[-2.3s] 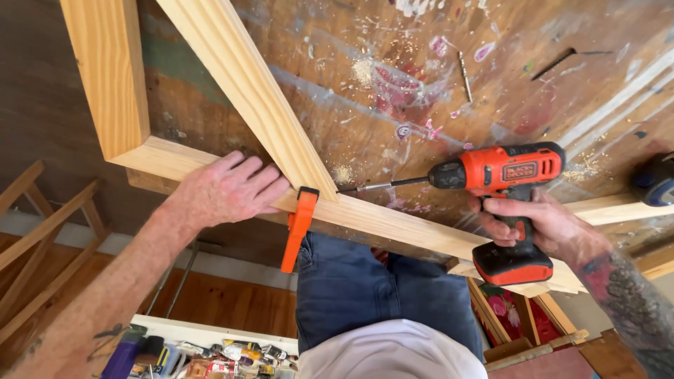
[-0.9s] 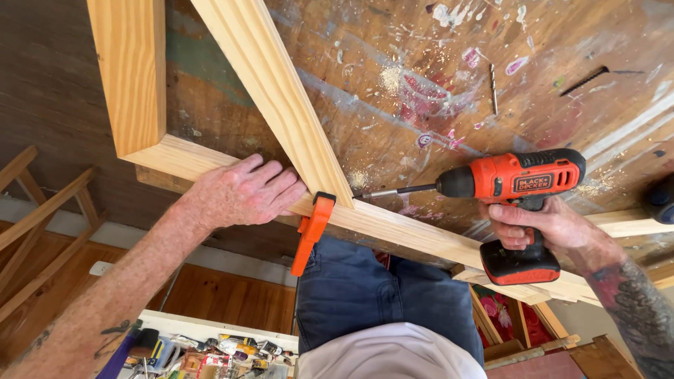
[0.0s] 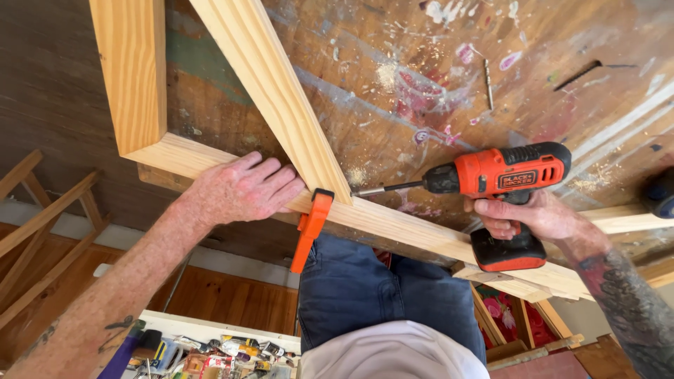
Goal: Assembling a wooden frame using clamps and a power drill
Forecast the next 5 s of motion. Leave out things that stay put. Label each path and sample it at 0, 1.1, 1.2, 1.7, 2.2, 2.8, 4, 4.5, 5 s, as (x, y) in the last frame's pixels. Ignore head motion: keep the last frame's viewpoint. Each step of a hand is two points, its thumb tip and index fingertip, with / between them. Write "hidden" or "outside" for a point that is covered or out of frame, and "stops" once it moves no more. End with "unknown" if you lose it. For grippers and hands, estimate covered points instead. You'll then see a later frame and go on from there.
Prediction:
orange and black cordless drill: (508, 181) outside outside (671, 168) outside outside outside outside outside
small dark screw: hidden (552, 156) (518, 155) (326, 47) outside outside outside outside outside
left hand: (299, 188)/(293, 181) (541, 162)/(572, 147) (512, 156)/(544, 145) (326, 49)/(358, 41) outside outside outside outside outside
right hand: (481, 212)/(472, 210) outside/(639, 252) (671, 265)/(624, 238) (601, 206)/(549, 181) (550, 8)/outside outside outside outside outside

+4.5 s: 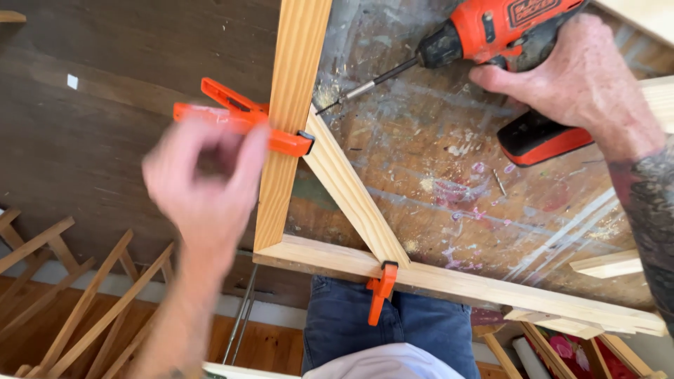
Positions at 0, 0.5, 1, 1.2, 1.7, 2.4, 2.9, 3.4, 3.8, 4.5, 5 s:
orange and black cordless drill: (521, 26) (534, 25) (533, 19) (532, 18) (526, 14) (524, 13) (513, 10) (499, 9) (498, 9) (493, 10) (488, 5)
left hand: (271, 127)/(263, 149) (303, 153)/(301, 139) (307, 154)/(311, 148) (308, 155)/(308, 156) (311, 154)/(306, 163) (317, 161)/(317, 152) stops
right hand: (484, 72)/(510, 63) (495, 74)/(512, 69) (491, 69)/(520, 68) (496, 67)/(528, 70) (492, 62)/(504, 51) (491, 47)/(527, 36) (482, 40)/(514, 25) (474, 41)/(504, 22) (468, 46)/(504, 22) (464, 46)/(503, 16) (460, 43)/(493, 12)

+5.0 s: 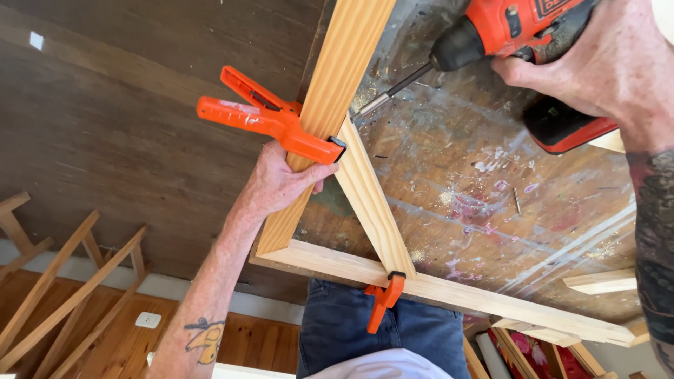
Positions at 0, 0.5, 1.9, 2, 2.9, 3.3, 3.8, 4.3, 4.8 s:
orange and black cordless drill: (539, 23) (546, 36) (568, 61) (570, 70) (552, 268) (548, 271) (548, 267) (544, 258) (543, 253)
left hand: (335, 166)/(337, 155) (333, 166)/(330, 161) (334, 168)/(332, 159) (334, 164)/(332, 153) (380, 271)/(382, 252) (385, 271)/(383, 255) (384, 270)/(379, 255) (377, 255)/(376, 257) (374, 254)/(375, 256)
right hand: (503, 59)/(543, 31) (498, 75)/(561, 95) (528, 110)/(525, 99) (532, 112)/(509, 99) (541, 289)/(520, 288) (536, 292)/(516, 287) (536, 287)/(514, 283) (532, 277)/(516, 270) (525, 272)/(519, 276)

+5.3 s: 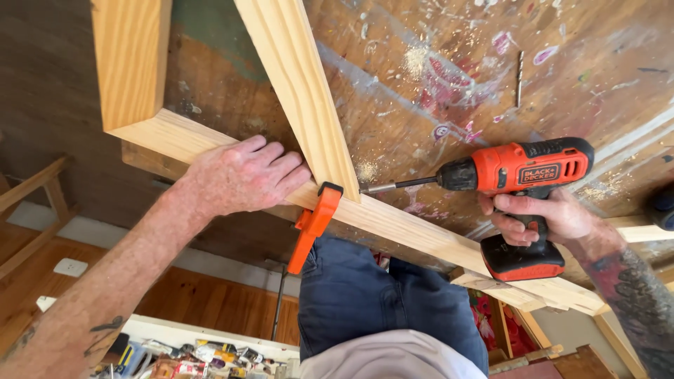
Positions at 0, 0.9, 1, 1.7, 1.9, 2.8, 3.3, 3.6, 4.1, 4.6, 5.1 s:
orange and black cordless drill: (529, 180) (534, 187) (564, 206) (600, 309) (616, 314) outside outside outside outside outside outside
left hand: (293, 161)/(290, 172) (291, 195)/(295, 168) (294, 218)/(284, 166) (337, 203)/(340, 188) (336, 204)/(338, 185) outside outside outside outside outside outside
right hand: (500, 205)/(488, 212) (510, 217)/(490, 214) (532, 236)/(513, 231) (573, 323)/(539, 306) (587, 328)/(552, 309) outside outside outside outside outside outside

